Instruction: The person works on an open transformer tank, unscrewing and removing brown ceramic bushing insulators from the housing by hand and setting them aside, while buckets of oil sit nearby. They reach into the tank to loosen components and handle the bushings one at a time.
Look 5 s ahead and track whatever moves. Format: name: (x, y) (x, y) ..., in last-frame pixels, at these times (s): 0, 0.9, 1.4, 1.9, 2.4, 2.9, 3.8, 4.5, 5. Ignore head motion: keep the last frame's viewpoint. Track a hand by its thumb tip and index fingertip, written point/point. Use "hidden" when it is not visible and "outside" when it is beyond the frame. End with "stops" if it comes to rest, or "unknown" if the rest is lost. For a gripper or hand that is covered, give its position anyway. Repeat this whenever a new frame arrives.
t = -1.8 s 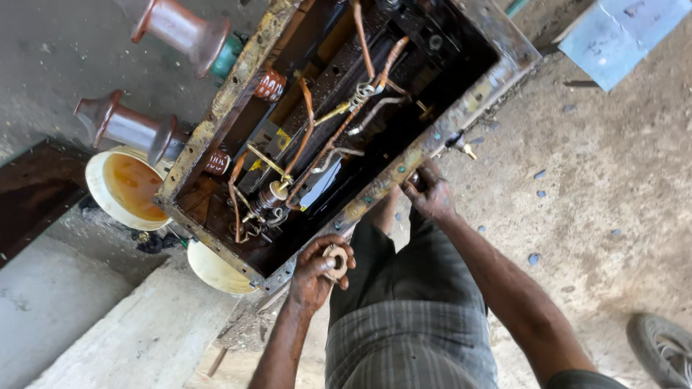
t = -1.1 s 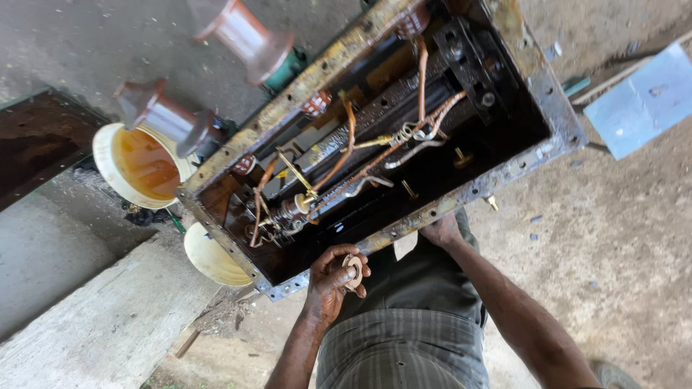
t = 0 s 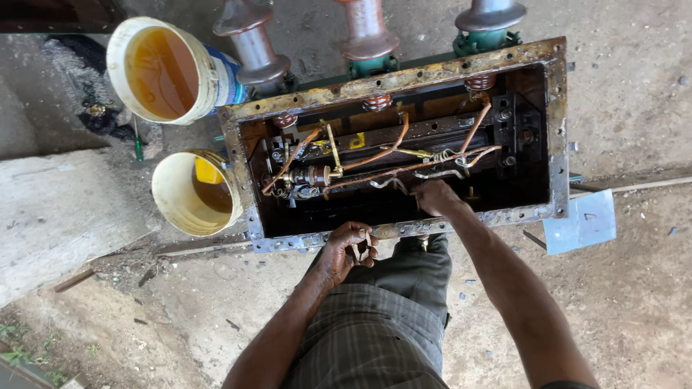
bunch of bushing washers and nut: (361, 247) (366, 246) (398, 246) (362, 231) (360, 232) (352, 234) (424, 197) (428, 204) (416, 198)
left hand: (361, 232)/(366, 229) (354, 232)/(372, 227) (408, 247)/(399, 236) (361, 224)/(369, 205) (360, 225)/(367, 220) (354, 228)/(361, 220) (429, 193)/(428, 187) (430, 198)/(436, 184) (412, 200)/(415, 193)
right hand: (419, 194)/(404, 188) (394, 203)/(418, 216) (392, 259)/(394, 243) (408, 194)/(417, 187) (412, 194)/(415, 182) (412, 201)/(405, 198) (439, 213)/(438, 214) (423, 244)/(430, 239) (417, 243)/(424, 240)

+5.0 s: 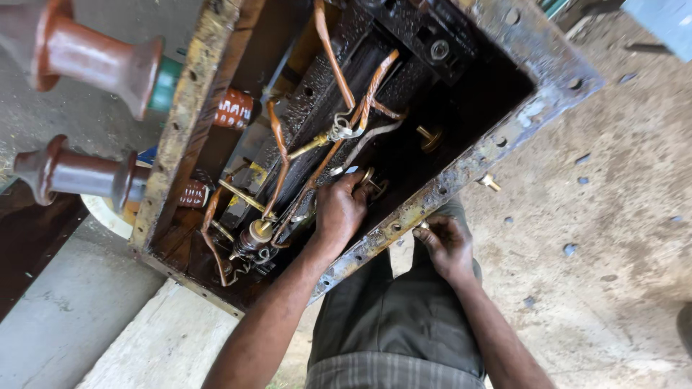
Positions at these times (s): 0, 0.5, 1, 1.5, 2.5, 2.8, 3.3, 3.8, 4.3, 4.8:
brown ceramic bushing with brass stud: (423, 226) (423, 228) (421, 228) (413, 228) (402, 224) (400, 223) (398, 223) (396, 221) stops
left hand: (364, 189)/(363, 175) (361, 192)/(363, 176) (361, 191)/(360, 176) (359, 194)/(357, 183) (356, 198)/(355, 185) (360, 198)/(356, 183) (365, 192)/(366, 172) (363, 190)/(366, 177) (361, 196)/(371, 186) (363, 194)/(370, 187)
right hand: (416, 229)/(426, 218) (428, 235)/(429, 222) (434, 236)/(431, 229) (439, 230)/(419, 243) (437, 231)/(410, 246) (433, 231)/(412, 244) (427, 235)/(411, 237) (429, 233)/(414, 235) (420, 237)/(415, 242) (424, 241)/(423, 234)

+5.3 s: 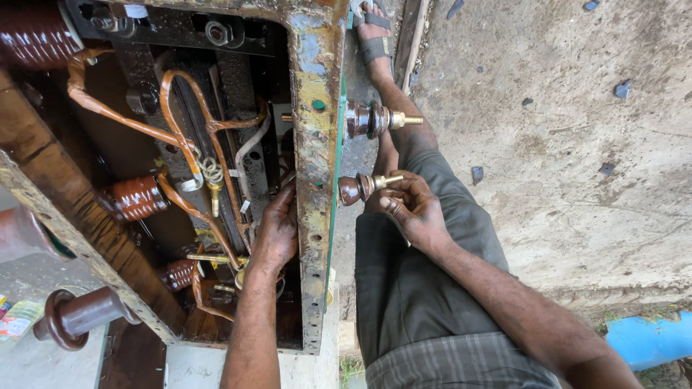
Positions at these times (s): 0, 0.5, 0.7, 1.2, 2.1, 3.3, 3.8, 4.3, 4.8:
brown ceramic bushing with brass stud: (356, 188) (357, 193) (357, 193) (356, 193) (355, 192) (356, 188) (285, 172) (301, 165) (297, 163)
left hand: (311, 200)/(312, 173) (301, 198)/(309, 172) (308, 202)/(312, 180) (311, 200)/(316, 176) (309, 196)/(310, 172) (281, 209)/(296, 185) (306, 196)/(311, 185) (298, 183)/(300, 168) (316, 181)/(309, 158)
right hand: (385, 200)/(389, 184) (401, 186)/(390, 184) (399, 190)/(392, 201) (397, 186)/(389, 202) (391, 185)/(391, 200) (395, 183)/(391, 200) (364, 204)/(362, 175) (380, 153)/(376, 131) (378, 146)/(377, 123)

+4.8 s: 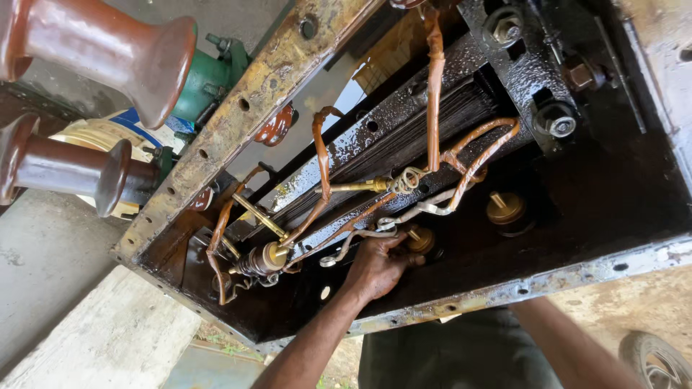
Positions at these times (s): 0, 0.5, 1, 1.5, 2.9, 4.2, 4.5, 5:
brown ceramic bushing with brass stud: (413, 234) (414, 236) (418, 239) (419, 239) (415, 238) (412, 245) (460, 303) (446, 306)
bunch of bushing washers and nut: (421, 240) (422, 242) (427, 245) (438, 251) (440, 256) (413, 247) (409, 268) (398, 313)
left hand: (423, 264)/(417, 232) (424, 260)/(412, 230) (409, 276)/(415, 253) (450, 323)/(419, 244) (462, 347)/(409, 234) (389, 261)/(387, 250) (413, 259)/(411, 258) (416, 341)/(414, 332)
right hand: (465, 261)/(470, 239) (472, 252)/(476, 232) (449, 260)/(455, 237) (424, 278)/(436, 253) (452, 267)/(450, 240) (446, 283)/(434, 267) (446, 307)/(439, 284) outside

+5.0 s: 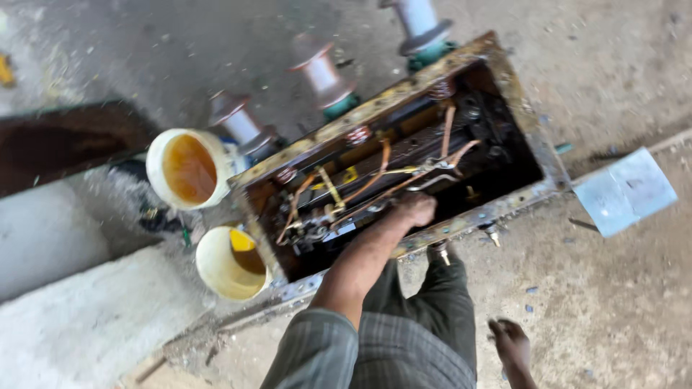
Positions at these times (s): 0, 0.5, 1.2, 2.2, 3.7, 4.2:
brown ceramic bushing with brass stud: (319, 219) (316, 210) (325, 221) (439, 286) (453, 286) (449, 298)
bunch of bushing washers and nut: hidden hidden (303, 234) (420, 331) (443, 307) (433, 324)
left hand: (427, 218)/(424, 220) (317, 237)/(311, 201) (315, 257)/(301, 217) outside/(422, 343) (352, 326)/(388, 278) (367, 333)/(393, 284)
right hand: (487, 311)/(495, 310) (481, 331)/(490, 326) (457, 318)/(468, 303) (422, 340)/(444, 321) (421, 355)/(438, 330) (418, 369)/(434, 345)

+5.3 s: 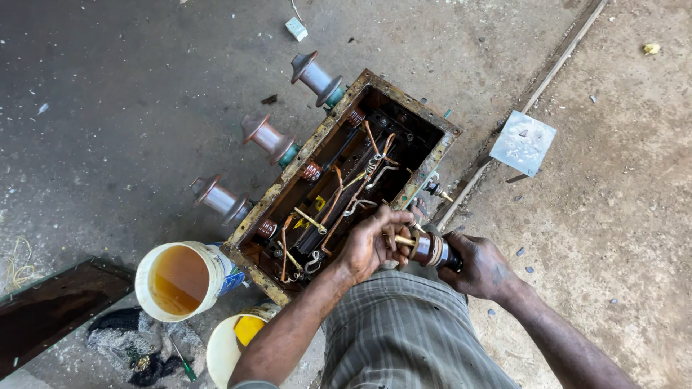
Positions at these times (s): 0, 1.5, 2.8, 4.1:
brown ceramic bushing with brass stud: (432, 251) (429, 269) (396, 259) (380, 244)
bunch of bushing washers and nut: (394, 240) (395, 260) (332, 272) (296, 264)
left hand: (389, 215)/(410, 220) (402, 277)/(411, 250) (327, 270)/(332, 256) (292, 258)/(296, 248)
right hand: (444, 271)/(440, 246) (429, 291)/(428, 259) (391, 262)/(397, 251) (368, 242)/(373, 225)

